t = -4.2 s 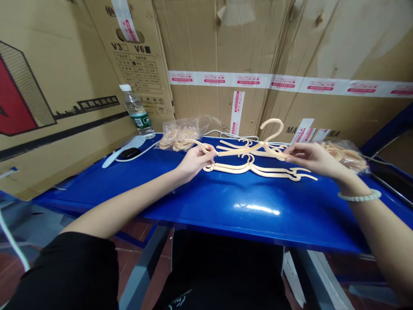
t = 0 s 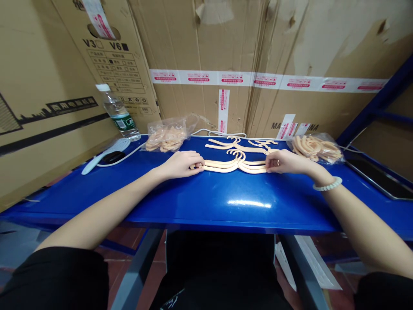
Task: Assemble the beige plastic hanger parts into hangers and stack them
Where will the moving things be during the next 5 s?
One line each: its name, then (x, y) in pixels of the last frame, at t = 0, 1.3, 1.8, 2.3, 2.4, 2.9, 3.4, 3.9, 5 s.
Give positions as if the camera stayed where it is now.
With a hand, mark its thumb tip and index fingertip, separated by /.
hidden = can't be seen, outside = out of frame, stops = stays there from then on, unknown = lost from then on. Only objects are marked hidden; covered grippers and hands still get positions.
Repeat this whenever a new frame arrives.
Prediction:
left hand: (203, 168)/(202, 168) (193, 170)/(198, 155) (192, 167)/(195, 160) (190, 162)/(191, 160) (190, 160)/(190, 160) (188, 158)/(188, 158) (188, 158)/(188, 158) (187, 158)/(188, 158) (187, 159)/(192, 152)
right hand: (267, 171)/(269, 171) (276, 173)/(268, 157) (275, 171)/(273, 164) (276, 171)/(274, 165) (276, 171)/(274, 164) (278, 172)/(273, 164) (285, 169)/(279, 165) (287, 161)/(274, 158) (294, 160)/(281, 159)

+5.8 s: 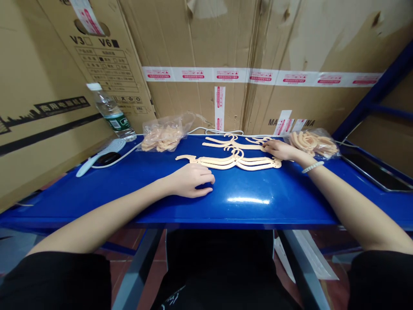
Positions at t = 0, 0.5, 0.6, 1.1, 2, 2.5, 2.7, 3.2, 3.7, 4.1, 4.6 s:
beige hanger body with hook: (232, 144) (232, 144) (232, 144) (232, 144) (234, 144) (234, 142) (232, 136) (243, 136) (243, 137) (240, 142) (233, 144)
beige hanger end piece: (257, 141) (259, 140) (261, 139) (259, 137) (205, 154) (193, 146) (185, 149) (183, 144) (184, 144) (185, 145) (180, 144)
left hand: (212, 188)/(211, 186) (214, 188)/(211, 185) (214, 187)/(211, 185) (214, 185)/(216, 183) (213, 165)/(206, 162) (209, 160)/(197, 152) (205, 154)/(202, 150) (202, 148)/(198, 149) (203, 149)/(196, 151) (201, 150)/(195, 151) (195, 151)/(189, 150)
right hand: (264, 148)/(260, 148) (267, 148)/(260, 149) (269, 147)/(262, 146) (267, 136)/(261, 139) (256, 149)/(251, 142) (257, 148)/(258, 149) (261, 145)/(260, 144) (267, 144)/(269, 142) (266, 145)/(268, 142) (265, 145)/(267, 143) (262, 148)/(264, 147)

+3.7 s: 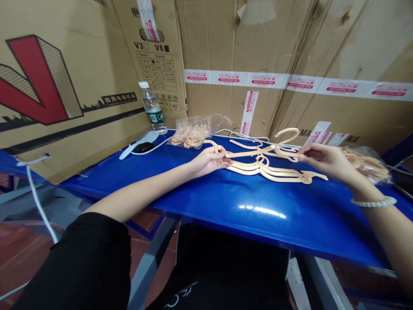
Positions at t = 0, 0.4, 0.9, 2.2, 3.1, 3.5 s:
beige hanger body with hook: (272, 147) (268, 152) (260, 153) (260, 176) stops
beige hanger end piece: (215, 146) (215, 147) (209, 146) (207, 169) (212, 161) (209, 161)
left hand: (230, 154)/(223, 154) (227, 154)/(221, 154) (221, 154)/(216, 152) (238, 198)/(247, 198) (238, 192)/(244, 184) (229, 176)/(239, 173)
right hand: (298, 159)/(299, 156) (296, 159)/(298, 157) (293, 161)/(294, 161) (300, 188)/(305, 188) (303, 180)/(298, 176) (306, 180)/(293, 172)

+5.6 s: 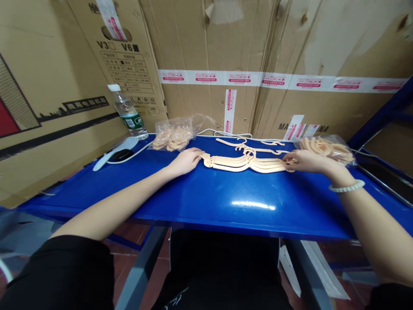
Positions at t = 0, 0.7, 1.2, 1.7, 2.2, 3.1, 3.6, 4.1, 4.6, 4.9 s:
left hand: (201, 156)/(205, 154) (199, 156)/(202, 154) (208, 165)/(217, 162) (215, 180)/(219, 181) stops

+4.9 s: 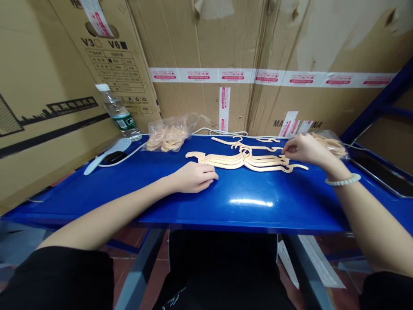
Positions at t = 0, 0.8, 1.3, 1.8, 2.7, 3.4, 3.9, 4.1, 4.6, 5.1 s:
beige hanger body with hook: (239, 143) (239, 143) (239, 143) (239, 143) (239, 143) (239, 143) (241, 144) (241, 144) (244, 131) (246, 138)
beige hanger end piece: (268, 140) (268, 140) (271, 141) (273, 141) (279, 138) (214, 162) (199, 149) (195, 148) (188, 143) (191, 144)
left hand: (211, 179)/(215, 180) (212, 179)/(216, 180) (212, 178)/(216, 180) (212, 179)/(216, 181) (216, 179)/(222, 180) (223, 168)/(223, 171) (212, 152)/(206, 158) (210, 148)/(205, 155) (206, 147)/(200, 149) (206, 148)/(200, 150)
right hand: (289, 153)/(285, 154) (278, 142)/(274, 138) (281, 144)/(275, 146) (283, 143)/(277, 141) (282, 132)/(282, 132) (229, 169)/(230, 170) (263, 148)/(263, 150) (266, 147)/(267, 149) (274, 145)/(276, 144) (272, 149)/(277, 147)

